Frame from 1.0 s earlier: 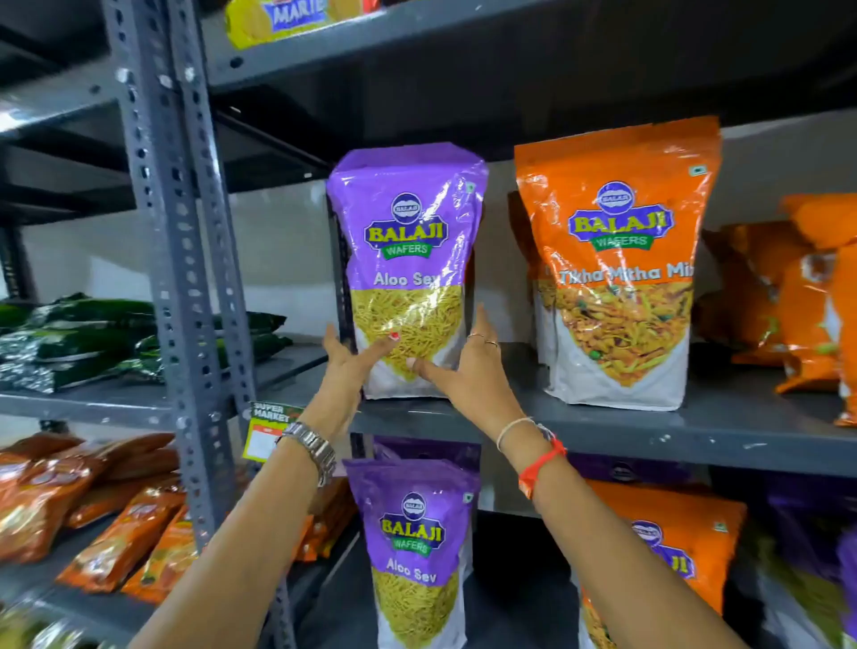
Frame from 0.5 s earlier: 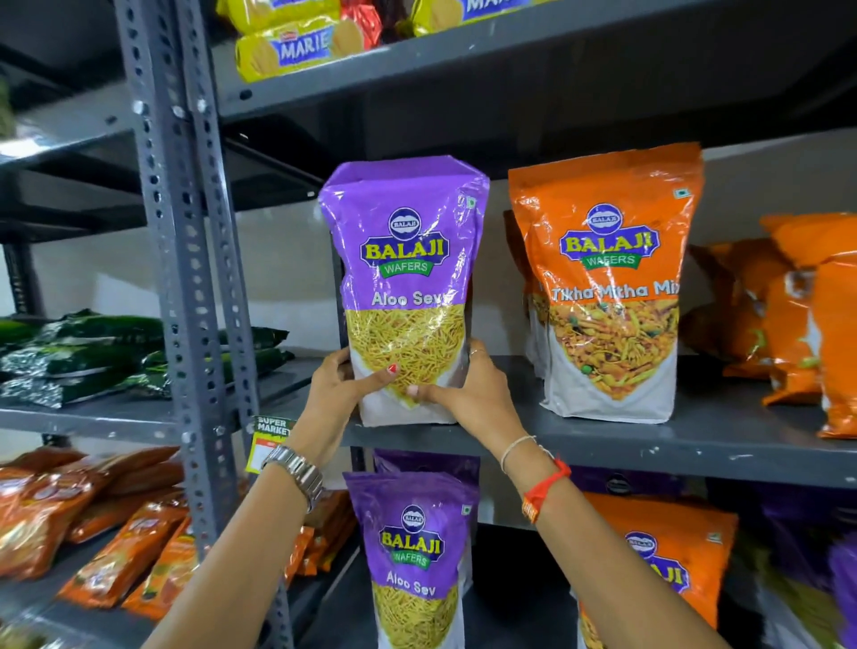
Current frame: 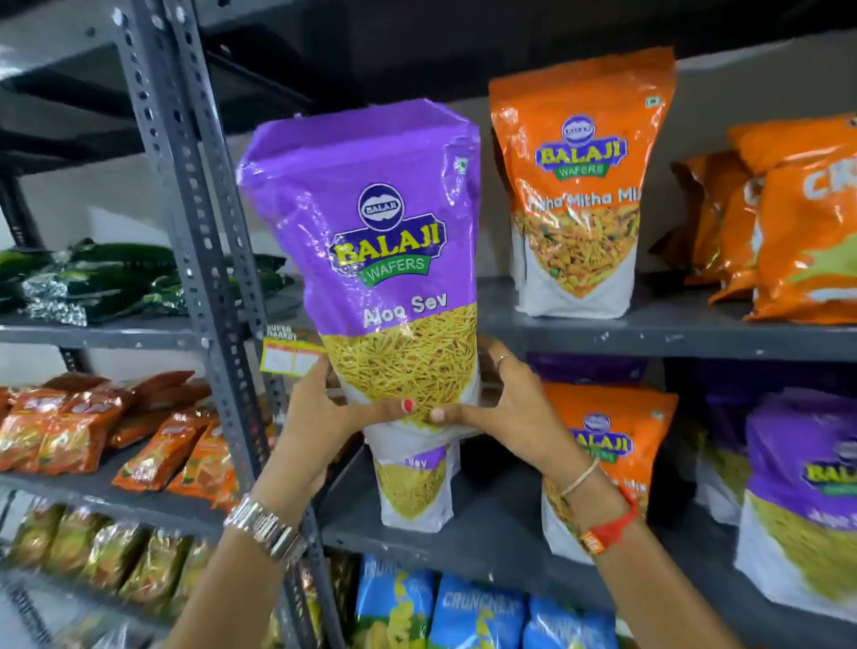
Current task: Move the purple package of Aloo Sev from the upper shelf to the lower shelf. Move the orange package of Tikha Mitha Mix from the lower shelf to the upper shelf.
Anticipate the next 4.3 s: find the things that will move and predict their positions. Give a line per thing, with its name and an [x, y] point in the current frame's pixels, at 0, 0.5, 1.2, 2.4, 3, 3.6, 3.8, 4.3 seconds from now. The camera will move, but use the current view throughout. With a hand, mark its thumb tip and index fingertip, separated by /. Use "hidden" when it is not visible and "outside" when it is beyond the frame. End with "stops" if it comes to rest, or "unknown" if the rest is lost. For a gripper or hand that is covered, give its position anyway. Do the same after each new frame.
purple Aloo Sev package: [382, 274] [443, 485] [486, 455] [488, 444] stops
orange Tikha Mitha Mix package: [607, 462] [607, 462] [607, 462] [605, 476] [571, 412] [459, 201] [422, 196] [389, 217]
left hand: [413, 416]/[379, 353] [462, 591]/[426, 535] [500, 540]/[458, 512] [602, 533]/[565, 507] [564, 491]/[524, 455] [443, 249]/[419, 235] [408, 231]/[388, 225] [378, 251]/[357, 252]
right hand: [432, 419]/[451, 344] [484, 584]/[499, 513] [520, 536]/[529, 503] [610, 546]/[642, 532] [588, 519]/[620, 494] [467, 270]/[500, 259] [430, 245]/[460, 250] [394, 262]/[423, 263]

